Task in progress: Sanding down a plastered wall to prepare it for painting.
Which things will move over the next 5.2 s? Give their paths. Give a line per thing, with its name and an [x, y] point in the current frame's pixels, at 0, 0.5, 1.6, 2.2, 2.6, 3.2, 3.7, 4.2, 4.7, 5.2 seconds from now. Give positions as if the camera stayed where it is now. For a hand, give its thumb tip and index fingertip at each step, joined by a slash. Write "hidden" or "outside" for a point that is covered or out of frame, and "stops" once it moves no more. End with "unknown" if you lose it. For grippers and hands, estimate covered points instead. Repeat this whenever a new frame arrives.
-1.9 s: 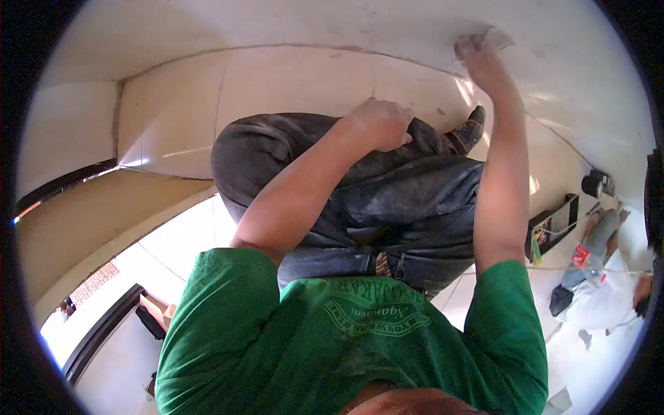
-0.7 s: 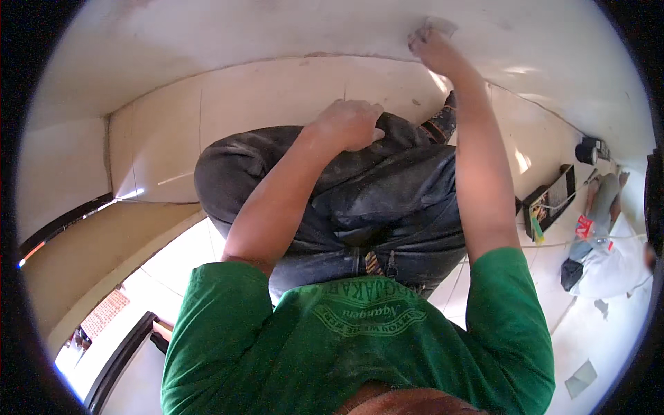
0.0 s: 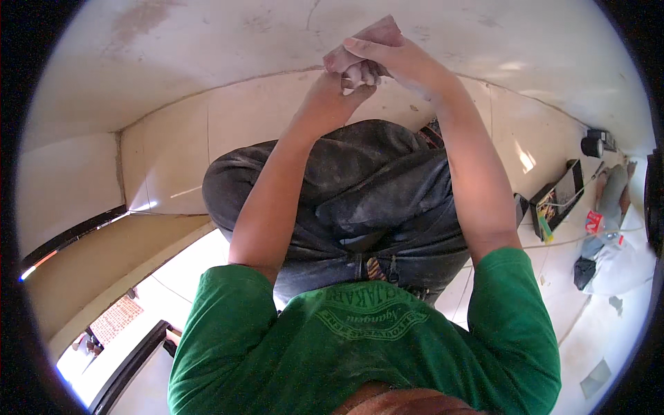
left hand: [366, 87]/[357, 72] [289, 38]/[313, 23] [343, 37]/[338, 42] [94, 361]/[119, 353] [95, 375]/[113, 375] [90, 363]/[98, 369] unknown
right hand: [349, 44]/[348, 59] [366, 53]/[369, 63] [399, 7]/[377, 14] [390, 17]/[375, 26] [386, 18]/[374, 26] [384, 18]/[370, 25] [384, 17]/[369, 26] [382, 17]/[368, 28] [391, 12]/[372, 20] [387, 10]/[367, 19]

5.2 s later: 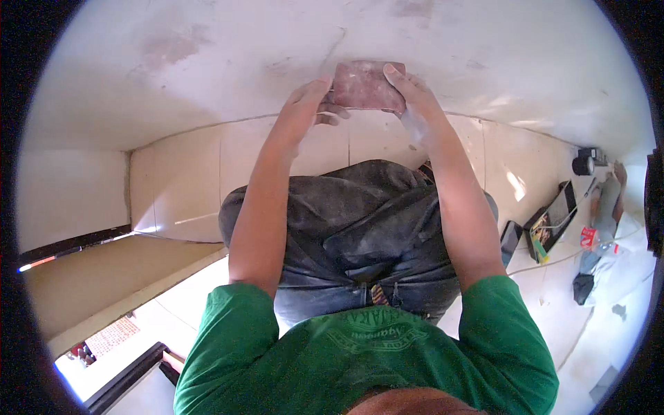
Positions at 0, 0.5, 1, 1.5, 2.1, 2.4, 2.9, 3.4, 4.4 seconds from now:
reddish-brown sandpaper sheet: [367, 86] [361, 78] [361, 76] [361, 75] [364, 80] [362, 80] [361, 82] [361, 77] [362, 74]
left hand: [331, 77]/[342, 85] [347, 71]/[355, 78] [351, 69]/[359, 75] [348, 66]/[356, 69] [352, 72]/[355, 75] [351, 70]/[355, 76] [354, 75]/[356, 80] [353, 68]/[356, 73] [353, 69]/[351, 72]
right hand: [390, 62]/[373, 69] [377, 67]/[371, 79] [367, 63]/[365, 76] [368, 68]/[366, 75] [369, 72]/[365, 79] [366, 74]/[361, 77] [362, 75]/[358, 78] [365, 75]/[363, 80] [366, 72]/[361, 75]

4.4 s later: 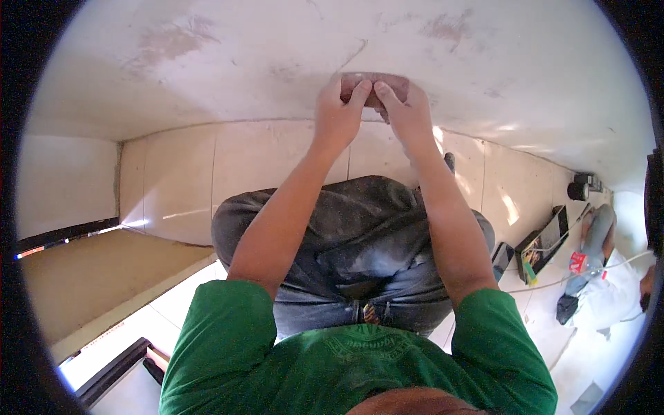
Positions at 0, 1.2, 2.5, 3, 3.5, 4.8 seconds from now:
reddish-brown sandpaper sheet: [373, 87] [373, 101] [375, 90] [371, 102] [372, 95] [371, 102]
left hand: [366, 81]/[363, 83] [368, 91]/[366, 97] [369, 82]/[368, 86] [364, 91]/[358, 92] [368, 89]/[365, 92] [367, 94]/[364, 99]

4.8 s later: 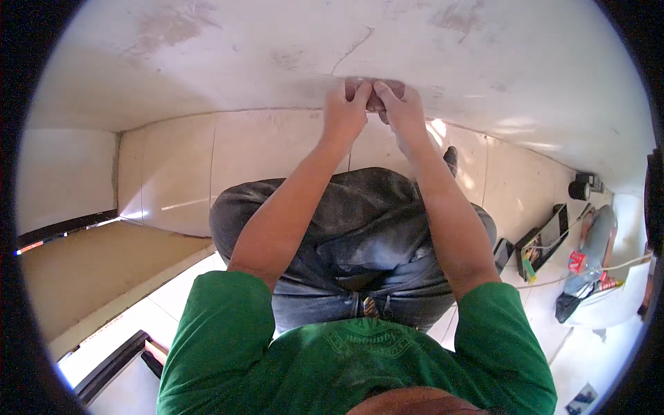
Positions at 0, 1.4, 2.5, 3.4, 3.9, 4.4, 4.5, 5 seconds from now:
reddish-brown sandpaper sheet: [373, 92] [373, 92] [373, 92] [375, 89] [375, 88] [375, 86] [373, 97] [378, 79]

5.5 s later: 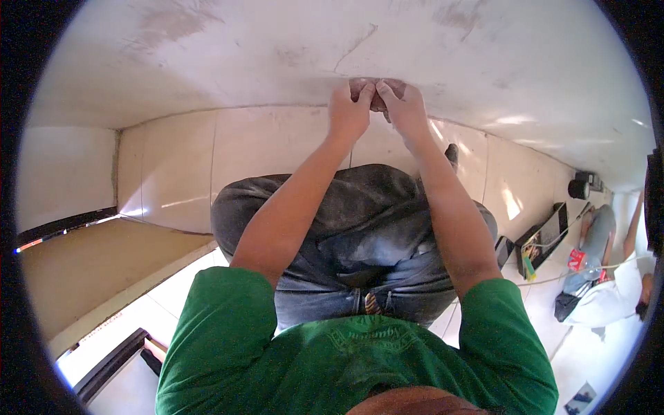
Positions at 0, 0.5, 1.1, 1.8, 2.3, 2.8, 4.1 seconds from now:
reddish-brown sandpaper sheet: [376, 93] [385, 77] [414, 71] [409, 71] [408, 72] [406, 73] [395, 72]
left hand: [372, 77]/[368, 79] [379, 68]/[375, 70] [283, 42]/[296, 75] [295, 50]/[292, 78] [307, 47]/[304, 73] [312, 47]/[309, 64] [312, 43]/[328, 42]
right hand: [381, 75]/[376, 80] [390, 66]/[385, 71] [427, 60]/[418, 62] [422, 60]/[413, 64] [419, 60]/[411, 65] [417, 61]/[409, 66] [386, 83]/[388, 68]

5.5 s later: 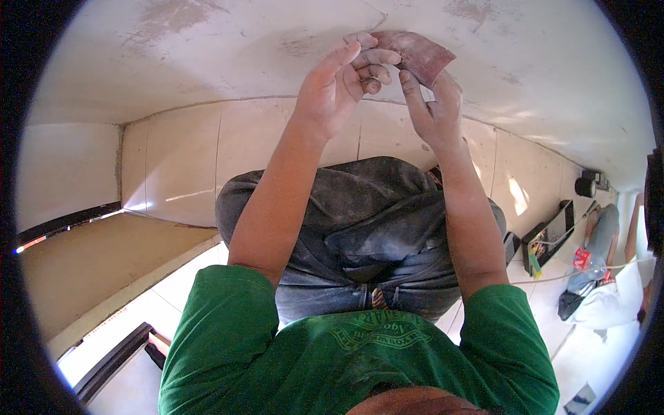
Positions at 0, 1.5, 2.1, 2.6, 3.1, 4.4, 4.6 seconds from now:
reddish-brown sandpaper sheet: [417, 55] [420, 55] [418, 61] [430, 55] [337, 24] [244, 71] [234, 74]
left hand: [346, 38]/[375, 39] [323, 35]/[344, 42] [307, 33]/[331, 42] [355, 40]/[367, 58] [316, 40]/[303, 23] [205, 52]/[213, 50] [218, 51]/[225, 52]
right hand: [407, 70]/[407, 54] [413, 70]/[413, 54] [414, 65]/[411, 55] [448, 57]/[436, 41] [421, 52]/[400, 61] [435, 77]/[429, 55] [428, 78]/[419, 58]

